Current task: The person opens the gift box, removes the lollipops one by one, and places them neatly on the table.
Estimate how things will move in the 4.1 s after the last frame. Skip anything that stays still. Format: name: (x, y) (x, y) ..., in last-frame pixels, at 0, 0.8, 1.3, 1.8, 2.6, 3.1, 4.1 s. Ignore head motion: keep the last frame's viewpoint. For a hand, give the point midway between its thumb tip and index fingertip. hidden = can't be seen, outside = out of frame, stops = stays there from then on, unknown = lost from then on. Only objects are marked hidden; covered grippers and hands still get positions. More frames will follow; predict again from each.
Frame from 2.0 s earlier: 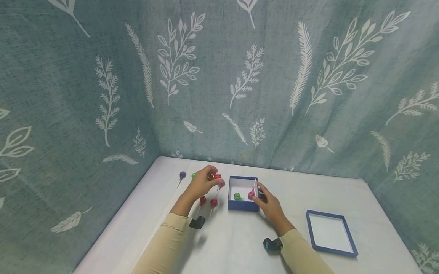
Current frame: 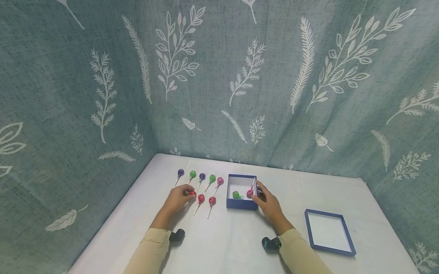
left hand: (190, 192) (187, 194) (187, 192) (196, 182) (216, 179) (225, 182) (232, 188)

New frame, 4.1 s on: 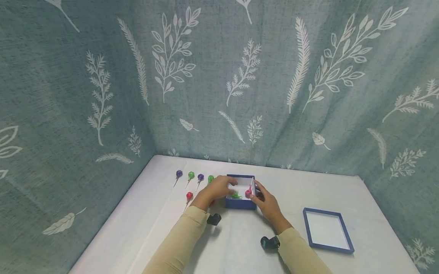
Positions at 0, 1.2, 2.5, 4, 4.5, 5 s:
green lollipop: (235, 196) (236, 196) (237, 186) (230, 183) (219, 183) (207, 182)
left hand: (230, 188) (229, 195) (231, 186) (224, 182) (215, 181) (203, 181)

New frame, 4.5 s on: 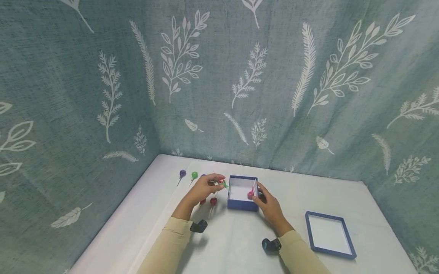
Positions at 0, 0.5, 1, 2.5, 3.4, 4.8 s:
green lollipop: (223, 183) (211, 182) (196, 183) (184, 191) (185, 192) hidden
left hand: (219, 182) (207, 181) (192, 181) (181, 191) (177, 196) (196, 180)

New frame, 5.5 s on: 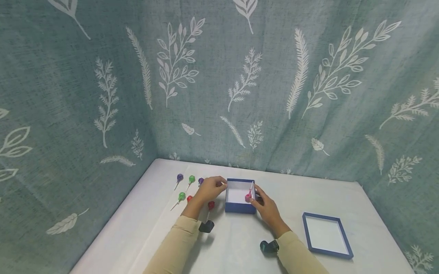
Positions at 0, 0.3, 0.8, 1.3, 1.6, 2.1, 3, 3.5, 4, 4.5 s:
pink lollipop: (248, 198) (248, 198) (248, 198) (248, 198) (248, 197) (249, 196) (247, 192) (243, 188) (233, 185) (223, 179)
left hand: (221, 184) (230, 186) (240, 189) (244, 193) (243, 196) (244, 195) (241, 191) (239, 188) (230, 185) (220, 179)

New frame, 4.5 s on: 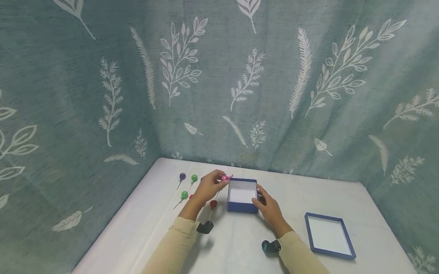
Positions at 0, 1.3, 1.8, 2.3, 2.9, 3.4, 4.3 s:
pink lollipop: (225, 178) (198, 172) (180, 182) (176, 190) stops
left hand: (222, 178) (195, 170) (178, 181) (173, 190) (173, 191) stops

